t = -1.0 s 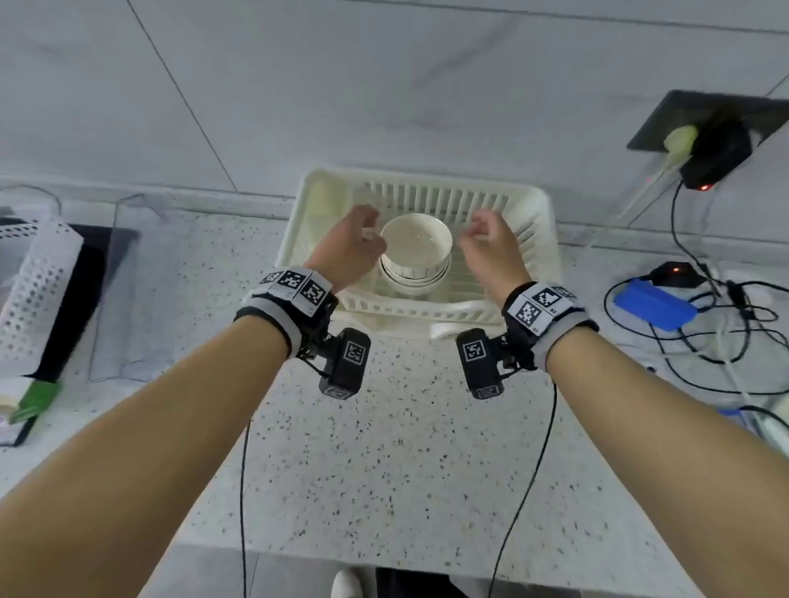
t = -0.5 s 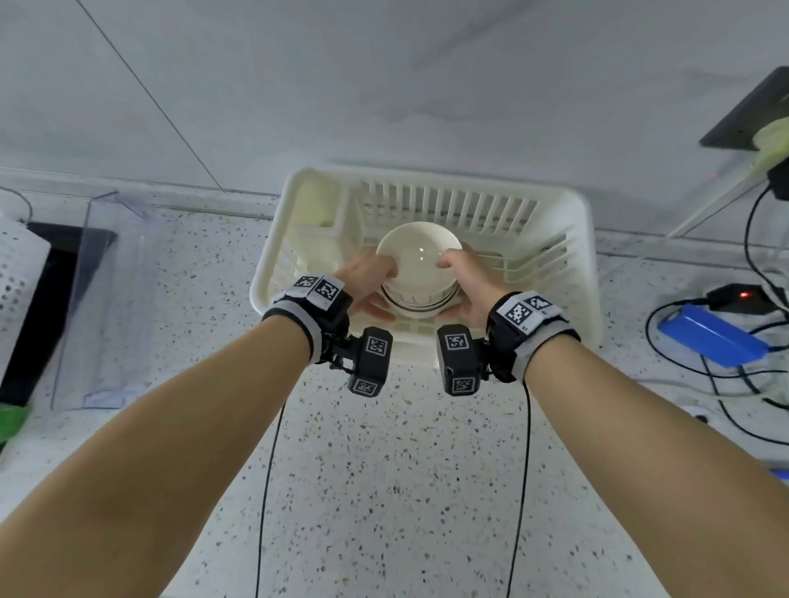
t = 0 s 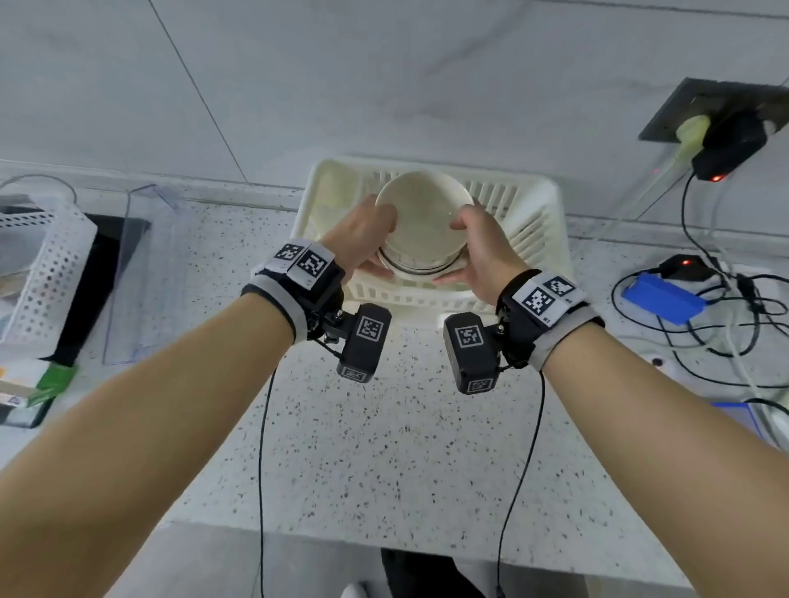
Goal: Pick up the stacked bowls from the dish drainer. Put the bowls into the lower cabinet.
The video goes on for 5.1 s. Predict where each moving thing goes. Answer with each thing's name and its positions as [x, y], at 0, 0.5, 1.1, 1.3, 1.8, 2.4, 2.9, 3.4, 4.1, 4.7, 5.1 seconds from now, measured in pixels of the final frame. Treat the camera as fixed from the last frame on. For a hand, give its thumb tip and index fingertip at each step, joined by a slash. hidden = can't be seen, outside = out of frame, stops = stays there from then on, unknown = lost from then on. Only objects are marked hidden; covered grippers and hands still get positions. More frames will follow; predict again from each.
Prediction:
stack of white bowls: [423, 223] [351, 500] outside outside [410, 560] [419, 484] [417, 496] [419, 491] [416, 503] [416, 508] [418, 496]
left hand: [390, 227]/[395, 206] [308, 485]/[332, 425] outside outside [396, 531]/[391, 520] [401, 451]/[408, 463] [409, 479]/[401, 441] [423, 470]/[417, 437] [424, 472]/[419, 442] [425, 476]/[421, 447] [418, 470]/[407, 434]
right hand: [449, 229]/[444, 203] [408, 466]/[402, 422] outside outside [431, 539]/[426, 517] [437, 442]/[442, 428] [432, 475]/[451, 440] [421, 468]/[447, 431] [421, 473]/[440, 450] [423, 471]/[442, 443] [426, 474]/[452, 430]

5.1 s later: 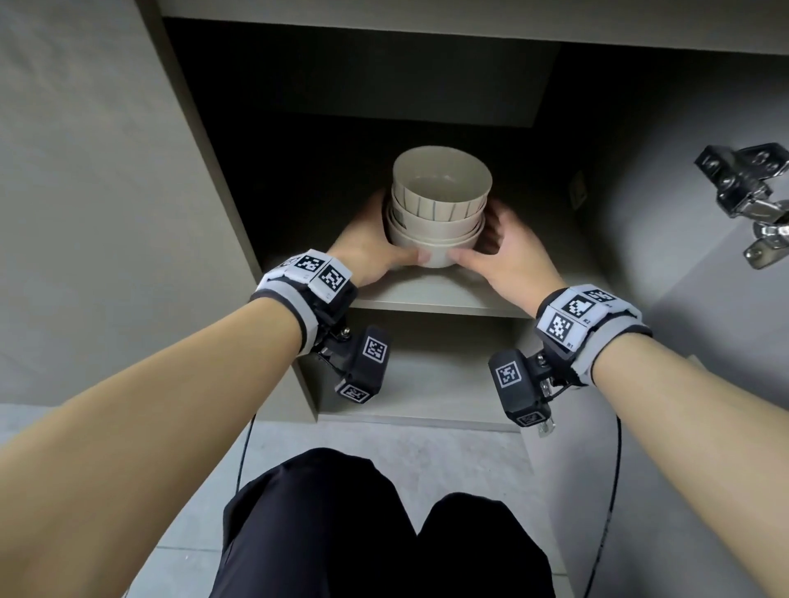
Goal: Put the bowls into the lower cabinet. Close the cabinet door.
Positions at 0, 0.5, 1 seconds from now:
stack of white bowls: [439, 205] [444, 158] [444, 158]
left hand: [428, 256]/[403, 190] [417, 263]/[378, 217] [416, 212]/[433, 187]
right hand: [446, 251]/[485, 199] [478, 247]/[495, 224] [509, 229]/[487, 214]

